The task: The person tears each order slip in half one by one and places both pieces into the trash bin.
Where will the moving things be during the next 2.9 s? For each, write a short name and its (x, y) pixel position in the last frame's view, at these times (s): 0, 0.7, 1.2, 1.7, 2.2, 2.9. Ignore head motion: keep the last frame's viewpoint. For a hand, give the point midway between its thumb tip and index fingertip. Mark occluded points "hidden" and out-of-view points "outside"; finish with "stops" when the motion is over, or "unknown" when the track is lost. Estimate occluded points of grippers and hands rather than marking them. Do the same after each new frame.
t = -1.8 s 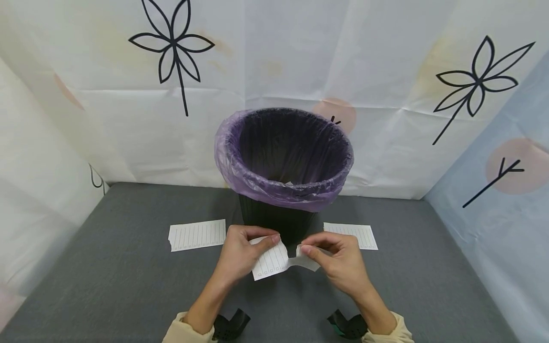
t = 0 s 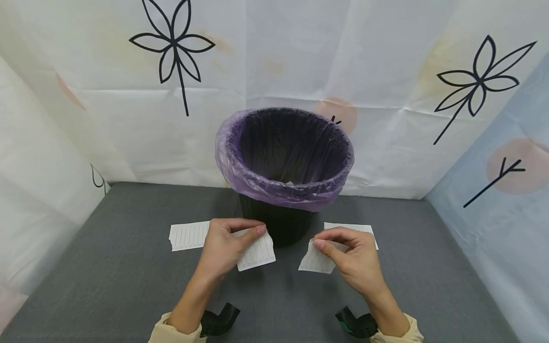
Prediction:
white lined order slip: (258, 252) (229, 237) (213, 191) (231, 142) (254, 108) (265, 100)
left hand: (263, 230) (232, 209) (220, 158) (242, 107) (269, 74) (281, 72)
right hand: (314, 243) (341, 228) (364, 194) (363, 134) (340, 95) (312, 74)

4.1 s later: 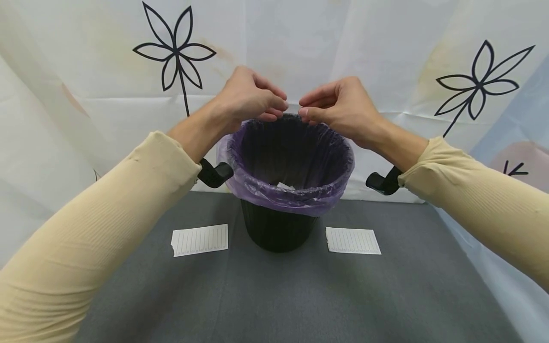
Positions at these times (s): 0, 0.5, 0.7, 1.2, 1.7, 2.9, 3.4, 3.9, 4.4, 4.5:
left hand: (286, 101) (284, 117) (288, 126) (290, 180) (284, 234) (283, 257) (278, 264) (276, 264) (269, 259) (255, 251)
right hand: (300, 108) (305, 123) (310, 138) (332, 179) (325, 227) (296, 261) (294, 264) (292, 268) stops

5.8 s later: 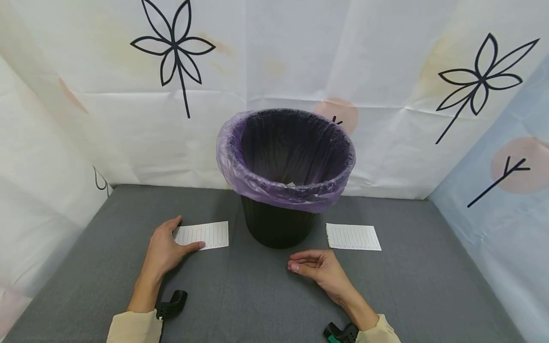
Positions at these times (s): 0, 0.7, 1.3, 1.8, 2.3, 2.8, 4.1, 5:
white lined order slip: (202, 235) (205, 237) (214, 245) (239, 261) (273, 274) (284, 275) (286, 280) (280, 277)
left hand: (187, 232) (190, 237) (200, 241) (228, 251) (263, 263) (276, 265) (285, 265) (278, 259)

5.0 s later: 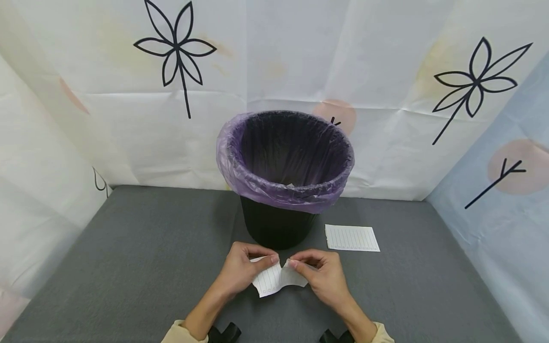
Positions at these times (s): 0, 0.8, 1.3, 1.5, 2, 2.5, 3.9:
white lined order slip: (280, 277) (271, 271) (261, 265) (256, 263) (253, 261) (247, 255) (254, 107)
left hand: (277, 260) (269, 252) (262, 246) (260, 245) (259, 242) (253, 234) (272, 74)
right hand: (289, 265) (294, 261) (296, 259) (298, 258) (307, 253) (327, 240) (348, 98)

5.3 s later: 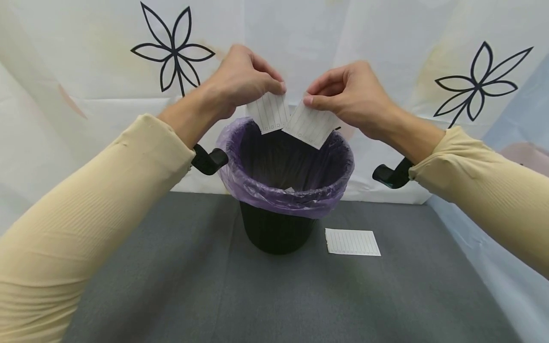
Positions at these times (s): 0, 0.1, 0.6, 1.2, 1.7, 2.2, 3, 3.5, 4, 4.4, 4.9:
left hand: (284, 87) (284, 90) (284, 99) (278, 110) (273, 138) (255, 176) (268, 247) (269, 252) (282, 263) (303, 266) (332, 252)
right hand: (304, 98) (304, 100) (304, 108) (316, 114) (334, 153) (330, 203) (323, 255) (318, 254) (345, 237) (367, 231) (371, 233)

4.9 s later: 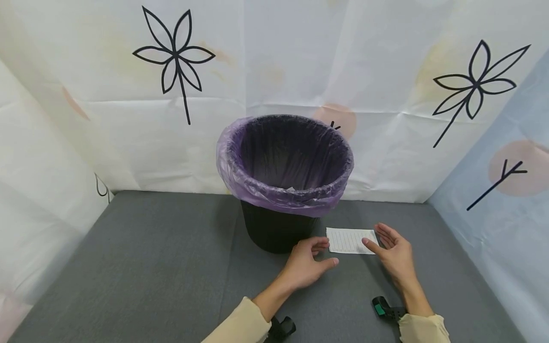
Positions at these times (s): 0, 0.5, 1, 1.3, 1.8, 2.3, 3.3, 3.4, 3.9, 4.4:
white lined order slip: (353, 241) (354, 240) (353, 240) (352, 243) (354, 256) (351, 262) (314, 267) (309, 267) (296, 268) (290, 268)
left hand: (333, 251) (336, 235) (336, 236) (338, 237) (341, 247) (341, 250) (310, 256) (306, 259) (290, 259) (283, 258)
right hand: (372, 232) (365, 238) (364, 241) (364, 241) (361, 242) (352, 253) (318, 259) (314, 261) (301, 262) (292, 258)

